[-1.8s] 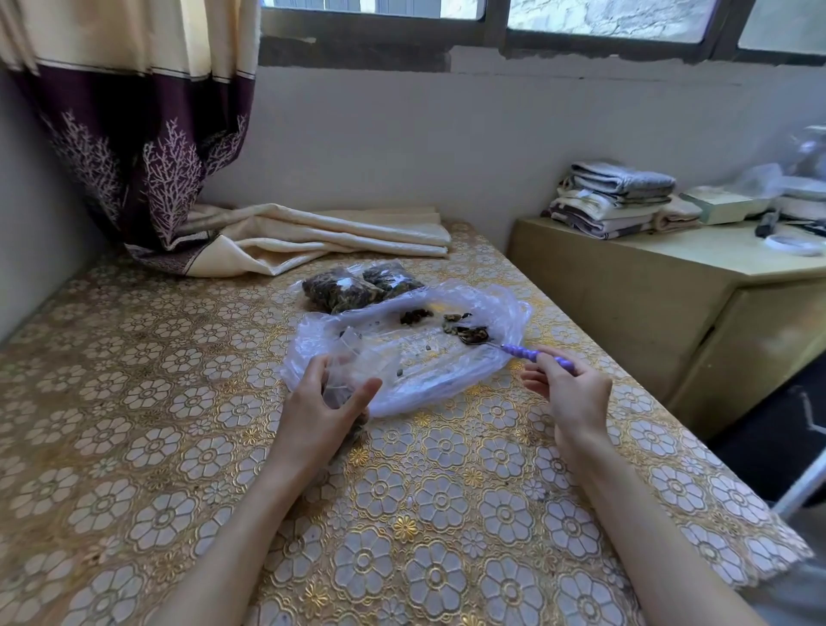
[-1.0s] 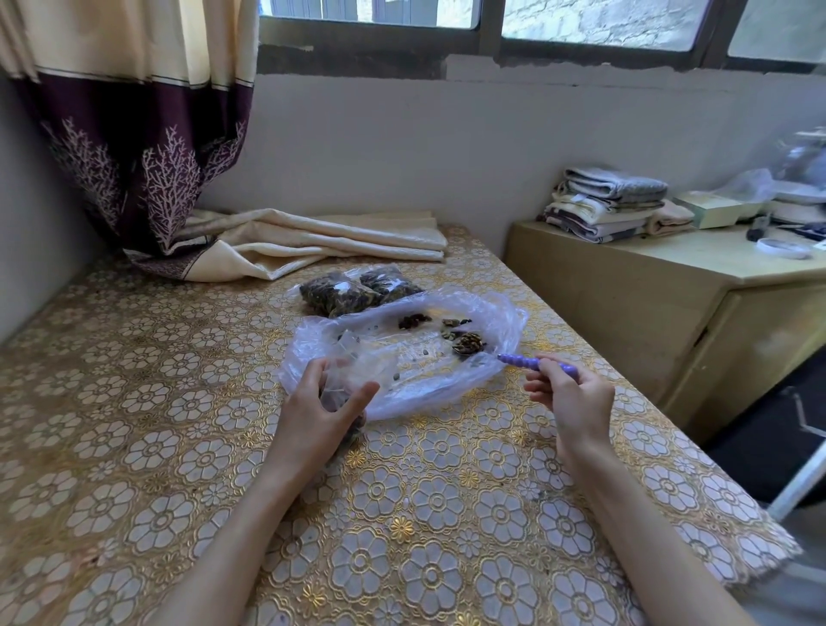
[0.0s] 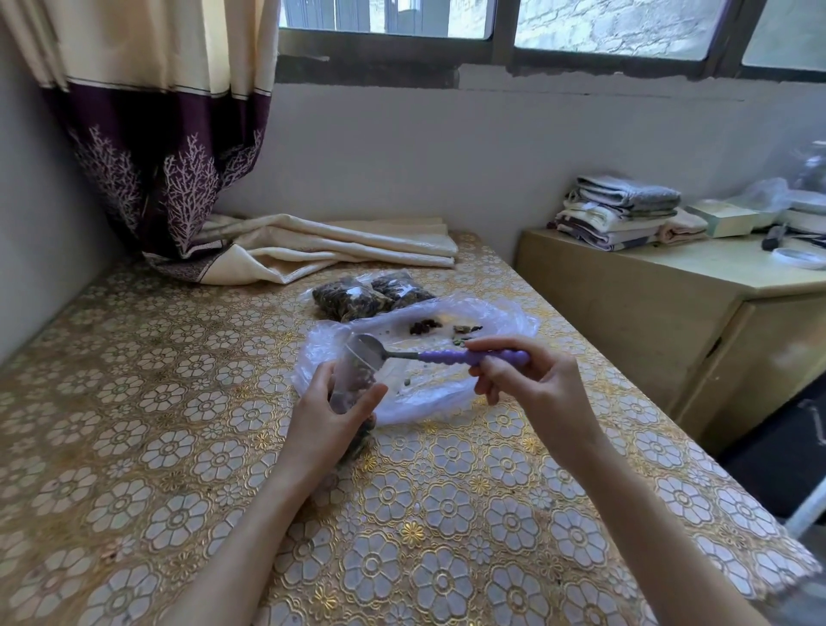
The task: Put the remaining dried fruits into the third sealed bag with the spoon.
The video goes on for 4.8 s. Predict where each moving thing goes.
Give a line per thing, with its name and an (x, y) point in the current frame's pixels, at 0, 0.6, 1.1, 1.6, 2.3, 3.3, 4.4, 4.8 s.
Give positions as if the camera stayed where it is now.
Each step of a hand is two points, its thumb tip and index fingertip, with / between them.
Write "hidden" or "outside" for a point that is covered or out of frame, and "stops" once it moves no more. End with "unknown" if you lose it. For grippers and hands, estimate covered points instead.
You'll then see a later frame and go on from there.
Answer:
metal spoon with purple handle: (436, 356) (457, 338) (469, 321) (476, 331) (424, 348) (508, 333) (494, 330) (502, 327)
right hand: (480, 362)/(467, 347) (483, 327)/(473, 341) (490, 308)/(482, 318) (502, 331)/(496, 331) (470, 348)/(452, 337) (519, 316)/(514, 328) (521, 322)/(510, 338) (524, 315)/(512, 327)

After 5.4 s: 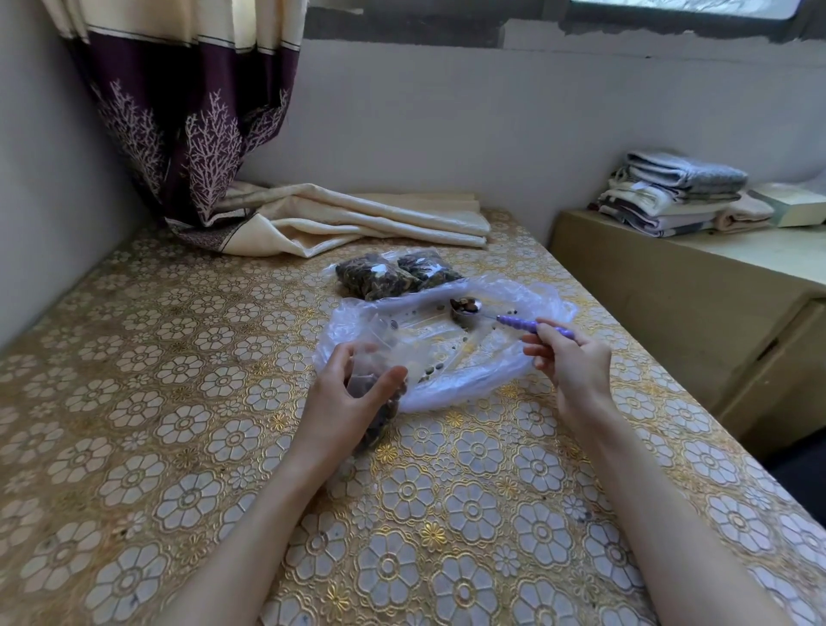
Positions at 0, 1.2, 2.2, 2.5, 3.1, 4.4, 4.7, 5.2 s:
metal spoon with purple handle: (514, 323) (525, 305) (506, 330) (517, 338) (455, 357) (441, 321) (472, 323) (442, 342)
small clear zip bag of dried fruit: (369, 390) (343, 368) (339, 379) (341, 377) (322, 387) (324, 387) (316, 381) (296, 390)
left hand: (406, 371)/(388, 351) (344, 325)/(347, 333) (354, 358)/(340, 354) (367, 375)/(337, 364) (340, 402)/(322, 370) (354, 409)/(321, 383) (348, 396)/(326, 376) (315, 366)/(304, 353)
right hand: (539, 327)/(534, 323) (556, 312)/(550, 300) (538, 328)/(529, 321) (553, 329)/(540, 327) (488, 336)/(478, 349) (488, 331)/(474, 317) (512, 324)/(502, 317) (466, 343)/(457, 336)

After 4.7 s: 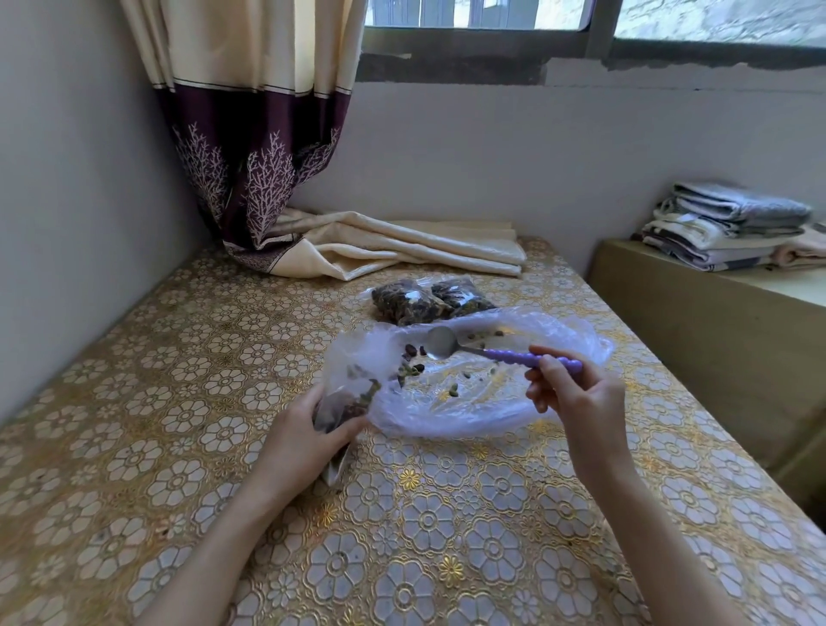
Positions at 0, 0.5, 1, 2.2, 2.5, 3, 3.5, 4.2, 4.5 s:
metal spoon with purple handle: (501, 355) (469, 373) (439, 373) (398, 329) (435, 307) (471, 341) (440, 360) (458, 335) (406, 317)
small clear zip bag of dried fruit: (346, 403) (327, 411) (291, 396) (305, 408) (304, 407) (290, 410) (291, 409) (304, 414) (301, 416)
left hand: (375, 420)/(356, 398) (346, 388)/(337, 375) (297, 347)/(309, 359) (347, 390)/(323, 338) (342, 374)/(316, 334) (322, 369)/(299, 332) (318, 367)/(296, 333) (344, 380)/(317, 342) (341, 389)/(312, 339)
right hand: (541, 359)/(531, 351) (494, 375)/(485, 368) (461, 356)/(446, 385) (455, 320)/(434, 314) (491, 301)/(472, 297) (500, 333)/(491, 335) (475, 348)/(462, 353) (505, 320)/(489, 331) (478, 298)/(448, 299)

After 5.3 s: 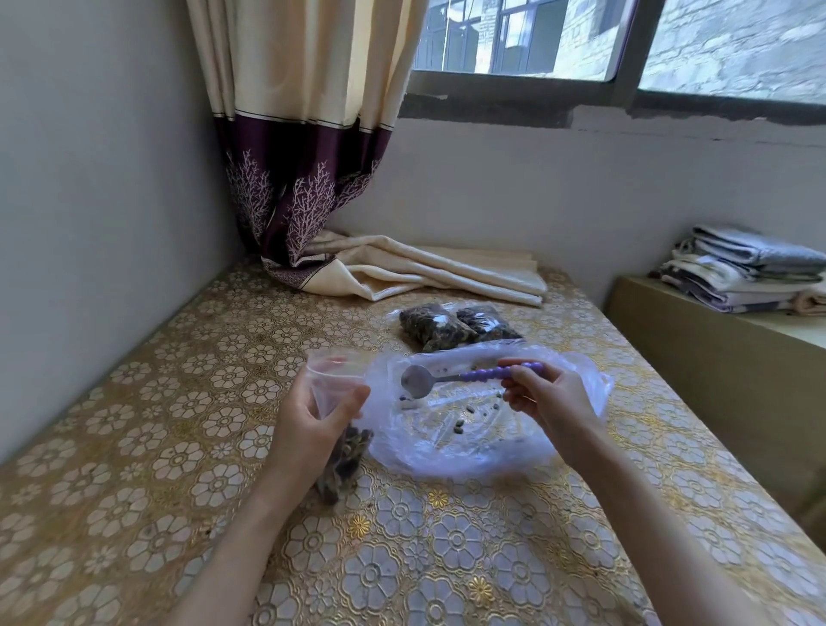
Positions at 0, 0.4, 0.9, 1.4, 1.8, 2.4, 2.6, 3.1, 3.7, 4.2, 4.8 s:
metal spoon with purple handle: (472, 376) (455, 386) (464, 376) (467, 383) (475, 355) (430, 335) (482, 336) (529, 377) (486, 410) (491, 347) (447, 334)
left hand: (370, 389)/(354, 367) (366, 389)/(349, 364) (367, 386)/(350, 363) (366, 387)/(350, 367) (371, 391)/(352, 365) (373, 391)/(354, 375) (373, 392)/(354, 367) (374, 394)/(355, 370) (375, 396)/(357, 373) (378, 399)/(358, 367) (383, 400)/(362, 368)
right hand: (508, 371)/(497, 367) (494, 373)/(485, 378) (500, 367)/(490, 364) (510, 369)/(501, 378) (524, 347)/(513, 354) (487, 328)/(470, 321) (532, 319)/(516, 324) (563, 353)/(553, 360) (522, 382)/(512, 396) (552, 336)/(535, 343) (507, 321)/(489, 316)

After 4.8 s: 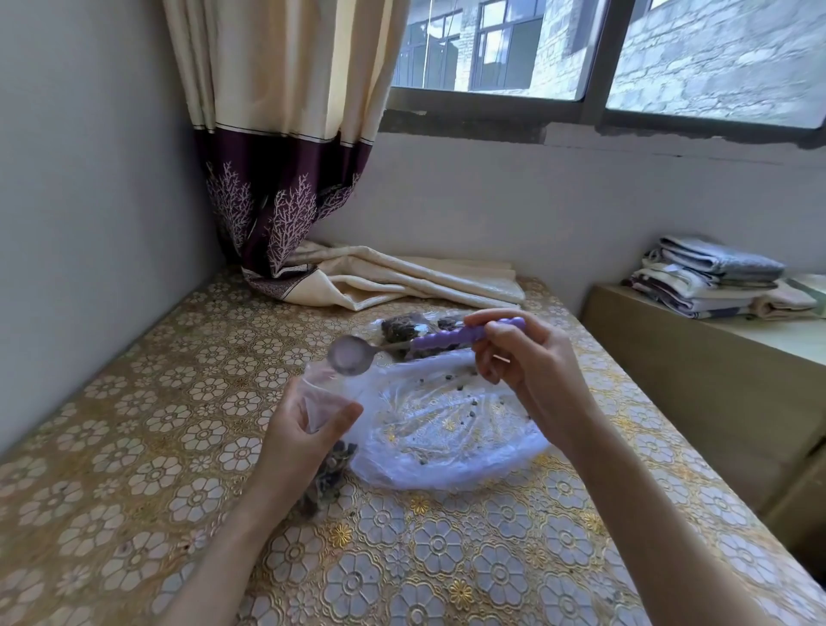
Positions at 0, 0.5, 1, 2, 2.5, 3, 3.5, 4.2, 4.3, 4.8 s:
metal spoon with purple handle: (426, 342) (498, 399) (473, 421) (528, 395) (490, 417) (461, 418) (474, 350) (458, 337) (483, 355) (512, 414)
right hand: (483, 330)/(465, 325) (526, 364)/(517, 374) (505, 380)/(497, 398) (556, 348)/(546, 365) (513, 367)/(506, 390) (498, 380)/(490, 397) (524, 326)/(509, 338) (515, 307)/(496, 319) (536, 318)/(516, 336) (542, 360)/(533, 384)

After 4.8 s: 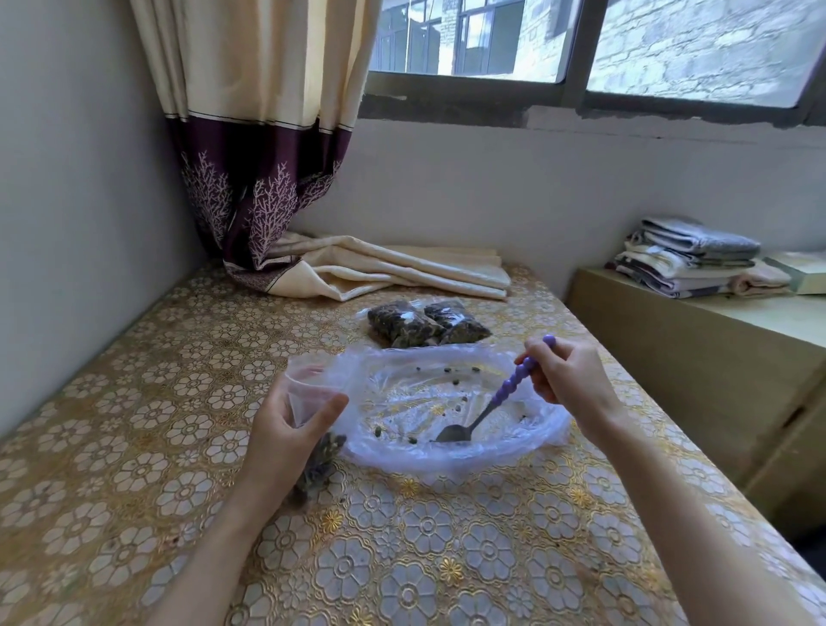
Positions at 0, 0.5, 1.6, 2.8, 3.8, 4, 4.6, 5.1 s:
metal spoon with purple handle: (498, 396) (450, 391) (444, 381) (423, 381) (520, 370) (514, 365) (490, 365) (470, 359)
small clear zip bag of dried fruit: (316, 427) (315, 425) (317, 421) (291, 419) (298, 424) stops
left hand: (345, 400)/(329, 373) (344, 399)/(328, 370) (347, 397)/(330, 369) (311, 376)/(302, 365) (319, 380)/(316, 374) stops
right hand: (526, 342)/(517, 365) (482, 338)/(475, 367) (487, 349)/(474, 367) (454, 348)/(443, 375) (553, 340)/(540, 364) (536, 337)/(526, 361) (526, 346)/(511, 363) (497, 330)/(489, 353)

